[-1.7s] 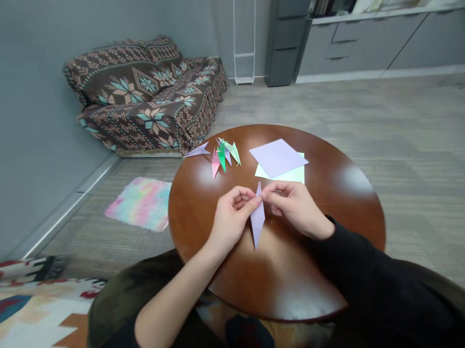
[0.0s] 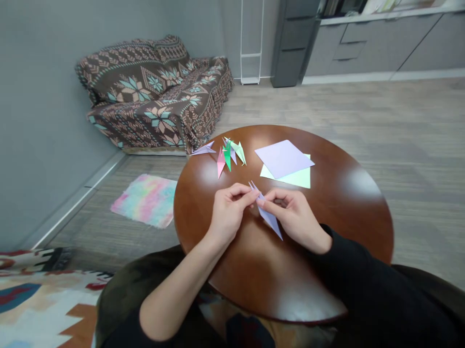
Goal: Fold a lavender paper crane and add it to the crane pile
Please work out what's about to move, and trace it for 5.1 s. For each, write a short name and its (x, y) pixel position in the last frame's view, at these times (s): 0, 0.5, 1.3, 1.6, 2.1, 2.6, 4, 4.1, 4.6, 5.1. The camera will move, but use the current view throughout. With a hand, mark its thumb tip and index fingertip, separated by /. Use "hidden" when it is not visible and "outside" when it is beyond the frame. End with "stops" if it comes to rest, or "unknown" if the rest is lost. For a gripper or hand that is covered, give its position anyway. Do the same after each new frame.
lavender paper crane: (267, 215) (265, 214) (257, 213) (271, 221) (272, 226) (263, 223) (244, 188) (244, 193) (257, 197) (264, 199)
left hand: (262, 193)/(260, 199) (258, 205)/(258, 207) (239, 208)/(243, 210) (245, 199)/(245, 198) (256, 214)/(257, 213) (240, 214)/(244, 215) (242, 180)/(237, 183) (242, 183)/(237, 185) (259, 192)/(247, 180) (262, 202)/(264, 189)
right hand: (255, 203)/(261, 209) (256, 207)/(260, 215) (259, 214)/(260, 223) (257, 212)/(261, 218) (254, 219)/(261, 223) (257, 224)/(264, 228) (271, 199)/(271, 203) (267, 197)/(267, 201) (258, 202)/(268, 194) (270, 192)/(267, 192)

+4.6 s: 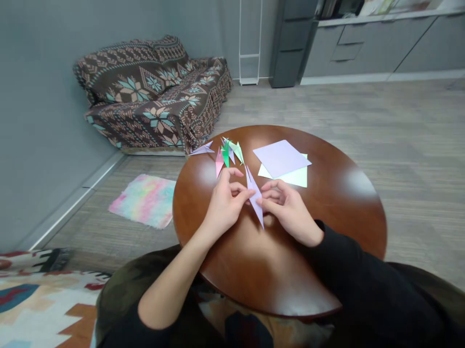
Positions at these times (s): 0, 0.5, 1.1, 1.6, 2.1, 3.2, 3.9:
lavender paper crane: (254, 196) (261, 197) (260, 204) (259, 201) (261, 203) (263, 191) (264, 190)
left hand: (257, 191)/(245, 179) (259, 200)/(262, 188) (261, 208)/(258, 200) (263, 203)/(260, 197) (263, 196)/(260, 196) (257, 184)/(254, 181) (266, 198)/(261, 190)
right hand: (255, 200)/(265, 193) (266, 191)/(264, 190) (260, 204)/(263, 199) (259, 201)/(263, 196) (263, 195)/(268, 199) (265, 192)/(273, 180) (263, 193)/(269, 182)

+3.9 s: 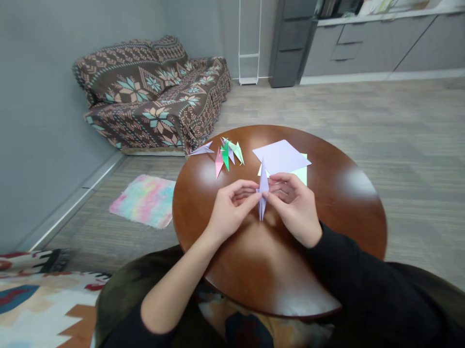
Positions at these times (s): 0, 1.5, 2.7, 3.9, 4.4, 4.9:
lavender paper crane: (263, 190) (260, 202) (260, 214) (263, 191) (258, 214) (256, 214)
left hand: (266, 198)/(260, 190) (260, 195)/(258, 190) (262, 201)/(260, 205) (253, 187)/(254, 185) (268, 203)/(270, 196) (267, 200)/(267, 215)
right hand: (263, 193)/(268, 183) (259, 194)/(263, 193) (263, 200)/(263, 207) (268, 190)/(274, 182) (262, 196)/(270, 193) (267, 195)/(270, 191)

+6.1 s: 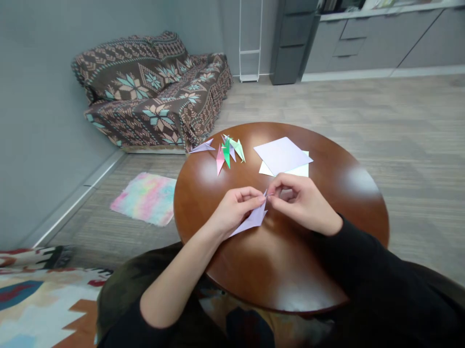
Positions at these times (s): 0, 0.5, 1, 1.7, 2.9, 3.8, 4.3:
lavender paper crane: (254, 217) (252, 214) (249, 209) (253, 202) (255, 191) (252, 210) (264, 187)
left hand: (271, 199)/(266, 203) (270, 194)/(263, 197) (260, 188)/(258, 189) (261, 190)/(263, 191) (257, 188)/(258, 194) (262, 191)/(260, 188) (251, 186)/(255, 178)
right hand: (272, 200)/(270, 200) (270, 193)/(267, 198) (266, 201)/(252, 190) (269, 194)/(264, 193) (265, 195)/(257, 195) (270, 185)/(272, 190) (268, 181)/(272, 187)

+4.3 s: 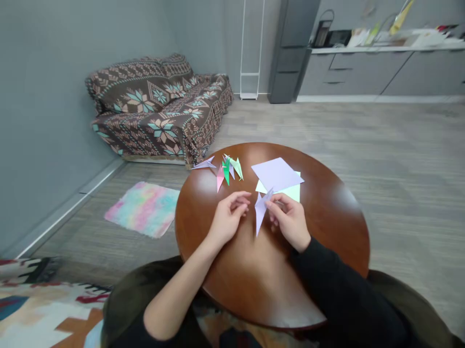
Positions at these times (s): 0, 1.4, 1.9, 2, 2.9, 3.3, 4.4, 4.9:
lavender paper crane: (261, 208) (255, 202) (252, 202) (251, 203) (205, 172) (219, 174) stops
lavender paper sheet: (277, 174) (277, 174) (277, 174) (277, 174) (277, 174) (273, 173) (283, 169) (281, 201)
left hand: (250, 206)/(253, 198) (257, 215)/(249, 207) (254, 213)/(249, 208) (252, 207)/(251, 207) (203, 171)/(204, 172) (218, 172)/(220, 171) (280, 194)/(277, 179) (262, 197)/(254, 182)
right hand: (264, 203)/(268, 207) (256, 213)/(260, 205) (253, 213)/(257, 215) (254, 211)/(256, 213) (258, 202)/(255, 209) (267, 190)/(266, 190) (293, 170)/(294, 169) (304, 205)/(303, 207)

